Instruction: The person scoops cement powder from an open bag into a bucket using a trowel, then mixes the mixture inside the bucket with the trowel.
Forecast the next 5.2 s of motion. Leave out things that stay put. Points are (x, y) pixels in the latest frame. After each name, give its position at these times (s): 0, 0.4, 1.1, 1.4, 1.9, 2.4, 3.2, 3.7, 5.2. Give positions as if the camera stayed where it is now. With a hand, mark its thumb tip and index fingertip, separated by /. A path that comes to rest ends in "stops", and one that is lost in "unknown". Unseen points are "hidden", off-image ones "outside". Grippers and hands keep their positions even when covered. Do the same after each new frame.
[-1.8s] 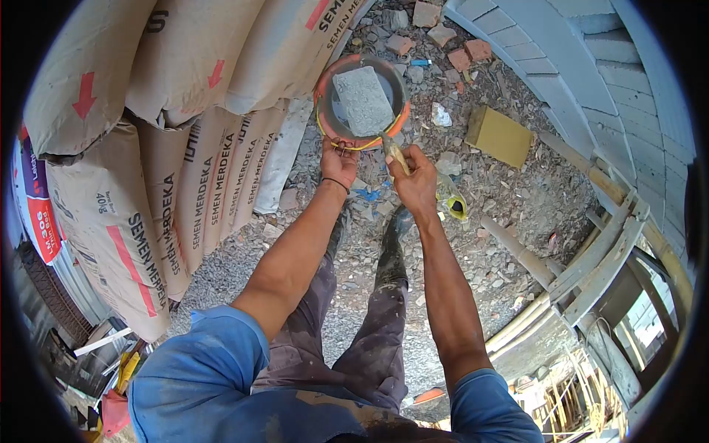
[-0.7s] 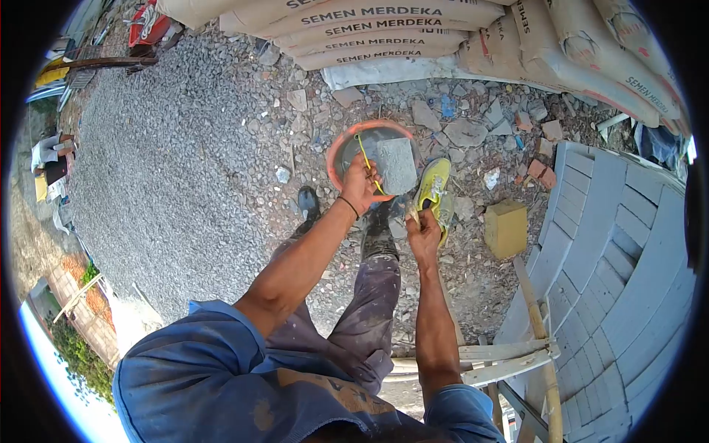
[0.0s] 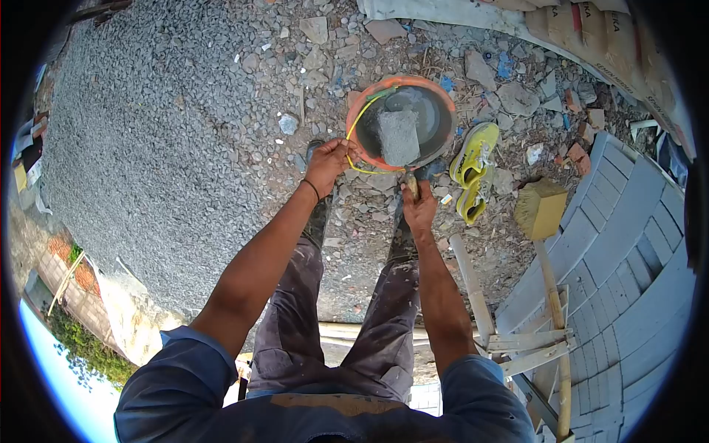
trowel with wooden handle: (402, 150) (405, 145) (412, 140) (404, 141) (419, 141) (419, 129) (416, 113) (389, 137) (386, 132)
left hand: (348, 141)/(355, 144) (342, 134)/(349, 137) (340, 167)/(323, 157) (336, 218)/(321, 203) (345, 224)/(331, 209) (359, 233)/(352, 222) (329, 265)/(326, 245) (319, 273)/(314, 249) (334, 274)/(328, 254)
right hand: (405, 183)/(412, 189) (409, 180)/(415, 181) (412, 166)/(418, 169) (412, 173)/(420, 174) (419, 178)/(429, 171) (423, 155)/(432, 141) (421, 130)/(425, 124) (386, 156)/(395, 152) (391, 148)/(395, 134)

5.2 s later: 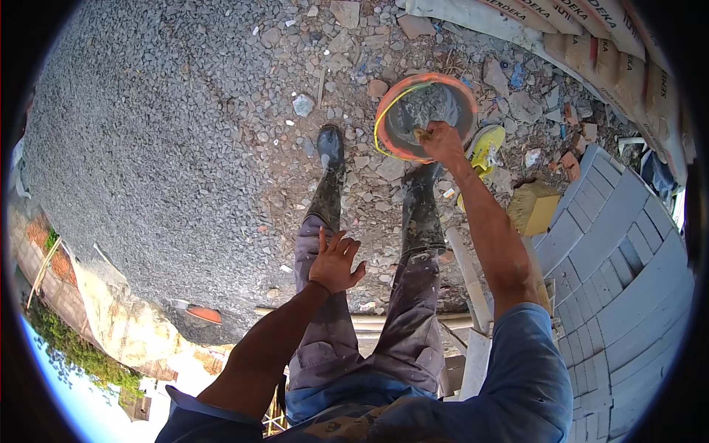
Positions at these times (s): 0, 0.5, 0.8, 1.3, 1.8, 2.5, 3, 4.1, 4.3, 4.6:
trowel with wooden handle: (417, 124) (451, 112) (441, 127) (430, 115) (441, 104) (411, 125) (417, 126) (419, 130) (413, 128) (416, 133)
right hand: (421, 139)/(425, 127) (457, 124)/(457, 116) (432, 137)/(438, 138) (441, 118)/(432, 117) (433, 117)/(443, 114) (410, 140)/(412, 130) (429, 138)/(434, 129) (409, 146)/(421, 139) (406, 138)/(417, 132) (420, 143)/(424, 132)

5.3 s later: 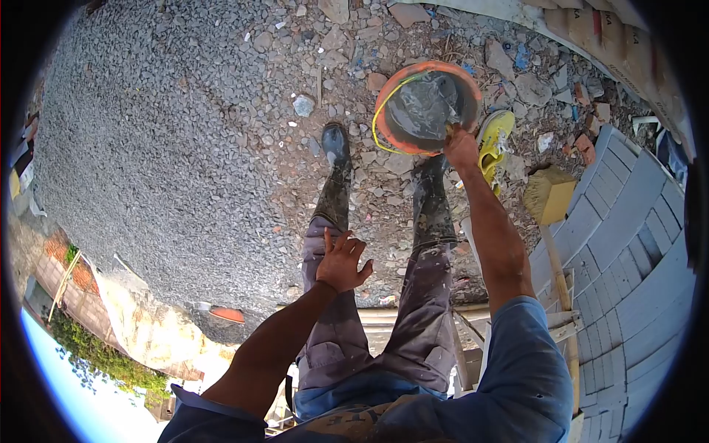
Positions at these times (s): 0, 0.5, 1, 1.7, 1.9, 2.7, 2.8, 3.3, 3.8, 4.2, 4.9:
trowel with wooden handle: (450, 120) (408, 126) (452, 111) (448, 94) (428, 92) (416, 138) (413, 135) (436, 96) (442, 123) (409, 123) (450, 102)
right hand: (448, 134)/(453, 123) (405, 137)/(407, 142) (461, 114)/(449, 115) (451, 96)/(458, 94) (424, 104)/(431, 95) (420, 166)/(424, 154) (418, 167)/(423, 155) (448, 103)/(445, 93) (440, 133)/(451, 128) (406, 128)/(409, 137) (450, 116)/(457, 103)

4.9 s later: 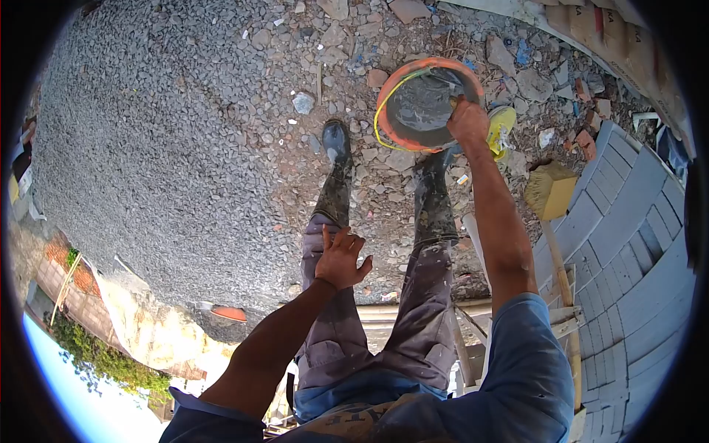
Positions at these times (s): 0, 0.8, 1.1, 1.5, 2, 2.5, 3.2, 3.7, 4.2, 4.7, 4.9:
trowel with wooden handle: (452, 99) (411, 118) (417, 123) (450, 94) (434, 119) (421, 109) (433, 96) (410, 117) (418, 120) (451, 100) (448, 113)
right hand: (452, 113)/(459, 100) (413, 138)/(419, 131) (425, 134)/(431, 125) (465, 107)/(458, 93) (428, 132)/(433, 135) (438, 116)/(427, 117) (429, 109)/(438, 100) (408, 135)/(416, 124) (427, 140)/(434, 126) (459, 114)/(455, 102) (443, 136)/(448, 123)

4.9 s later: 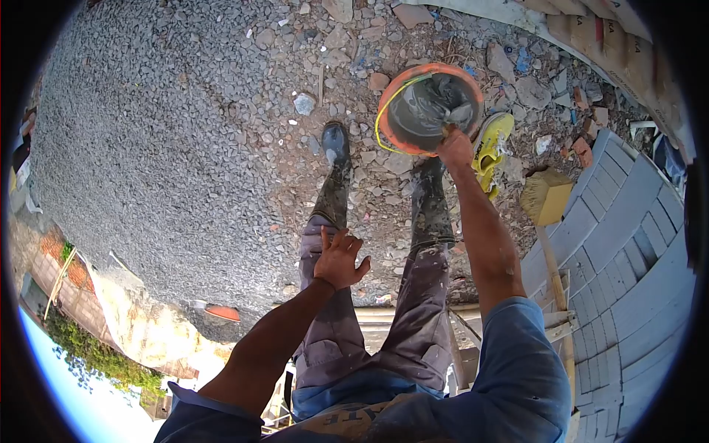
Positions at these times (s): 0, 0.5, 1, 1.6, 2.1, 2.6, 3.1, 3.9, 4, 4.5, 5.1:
trowel with wooden handle: (448, 119) (409, 122) (446, 110) (424, 108) (407, 125) (440, 104) (447, 124) (451, 103) (450, 105) (428, 99) (411, 136)
right hand: (442, 141)/(447, 128) (410, 132)/(415, 137) (457, 118)/(452, 119) (414, 123)/(424, 116) (407, 141)/(415, 132) (453, 113)/(448, 101) (442, 134)/(448, 135) (468, 102)/(454, 102) (462, 100)/(453, 103) (425, 108)/(432, 106) (409, 150)/(415, 146)

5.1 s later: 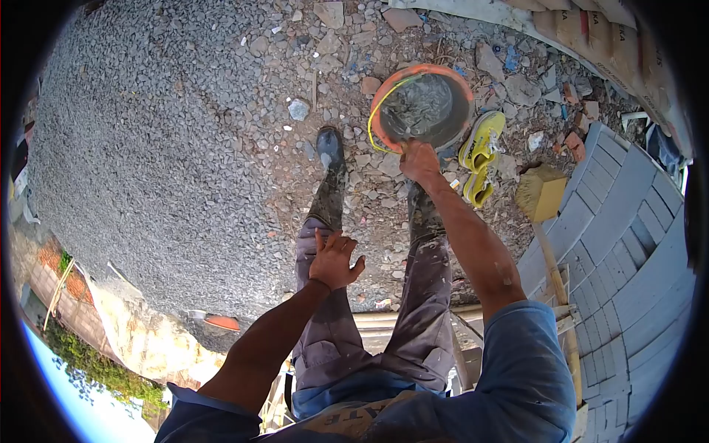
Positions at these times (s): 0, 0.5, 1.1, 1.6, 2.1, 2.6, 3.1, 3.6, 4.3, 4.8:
trowel with wooden handle: (403, 136) (440, 99) (433, 122) (416, 115) (444, 109) (417, 117) (422, 124) (442, 116) (419, 123) (439, 99)
right hand: (402, 149)/(408, 146) (454, 113)/(448, 95) (426, 136)/(432, 133) (430, 119)/(427, 122) (440, 123)/(448, 112) (404, 138)/(414, 122) (434, 138)/(440, 126) (440, 130)/(449, 119) (431, 134)/(429, 137) (441, 102)/(450, 99)

